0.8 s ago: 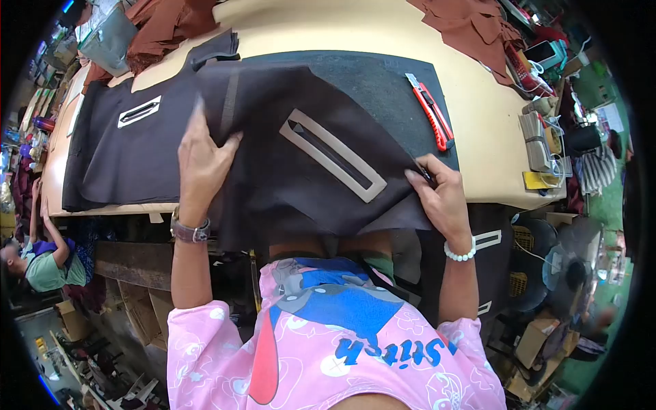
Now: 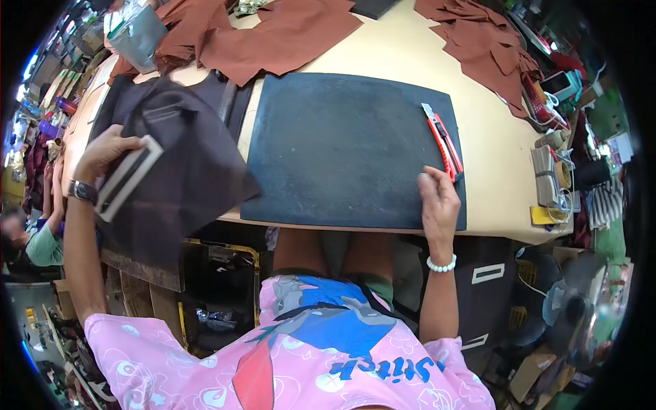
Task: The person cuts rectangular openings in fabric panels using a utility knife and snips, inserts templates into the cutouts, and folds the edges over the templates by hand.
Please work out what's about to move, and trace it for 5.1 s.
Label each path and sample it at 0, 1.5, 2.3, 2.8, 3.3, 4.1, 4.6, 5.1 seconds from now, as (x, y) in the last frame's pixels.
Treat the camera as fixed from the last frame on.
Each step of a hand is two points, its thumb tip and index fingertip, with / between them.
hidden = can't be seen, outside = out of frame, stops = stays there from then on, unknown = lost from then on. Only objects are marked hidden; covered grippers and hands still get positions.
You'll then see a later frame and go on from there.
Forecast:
dark fabric panel with beige rectangular frame: (169, 174) (326, 176) (326, 175) (324, 174) (329, 173) (332, 169) (320, 167) (310, 168)
black thread snips: hidden (379, 196) (377, 203) (374, 200) (379, 215) (414, 199) (432, 190) (432, 190)
left hand: (145, 141)/(138, 144) (352, 170)/(354, 159) (352, 175)/(355, 171) (351, 171)/(355, 169) (356, 181)/(360, 181) (351, 171)/(352, 163) (346, 177)/(348, 168) (329, 168)/(336, 162)
right hand: (423, 175)/(424, 171) (384, 183)/(386, 190) (383, 190)/(383, 197) (379, 197)/(380, 202) (389, 207)/(386, 212) (416, 195)/(418, 190) (363, 186)/(365, 178) (362, 147)/(365, 140)

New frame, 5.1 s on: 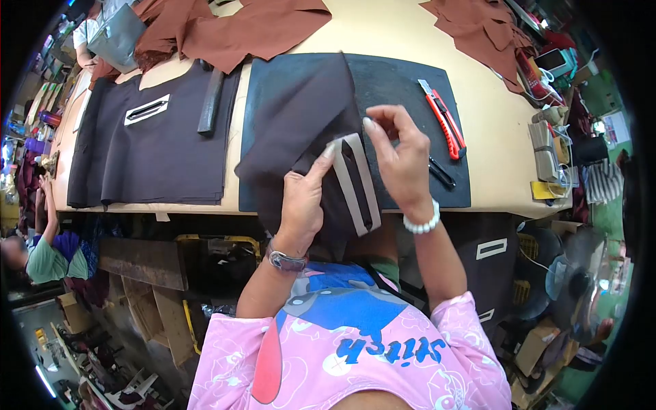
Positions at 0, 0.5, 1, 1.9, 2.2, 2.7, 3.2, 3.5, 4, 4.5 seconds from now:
dark fabric panel with beige rectangular frame: (310, 152) (299, 177) (302, 190) (317, 189) (309, 189) (296, 192) (289, 184) (230, 101) (306, 79) (322, 127)
left hand: (331, 151)/(336, 144) (233, 152)/(227, 142) (324, 180)/(325, 161) (322, 181)/(328, 175) (305, 181)/(306, 170) (290, 179)/(288, 152) (293, 188)/(291, 175) (313, 128)/(281, 96) (318, 109)/(338, 88) (351, 158)/(351, 133)
right hand: (364, 126)/(367, 119) (376, 193)/(378, 148) (375, 184)/(359, 145) (376, 180)/(385, 145) (338, 172)/(346, 129) (304, 168)/(305, 125) (275, 141)/(285, 124) (304, 15)/(293, 19) (475, 40)/(470, 38) (441, 119)/(440, 108)

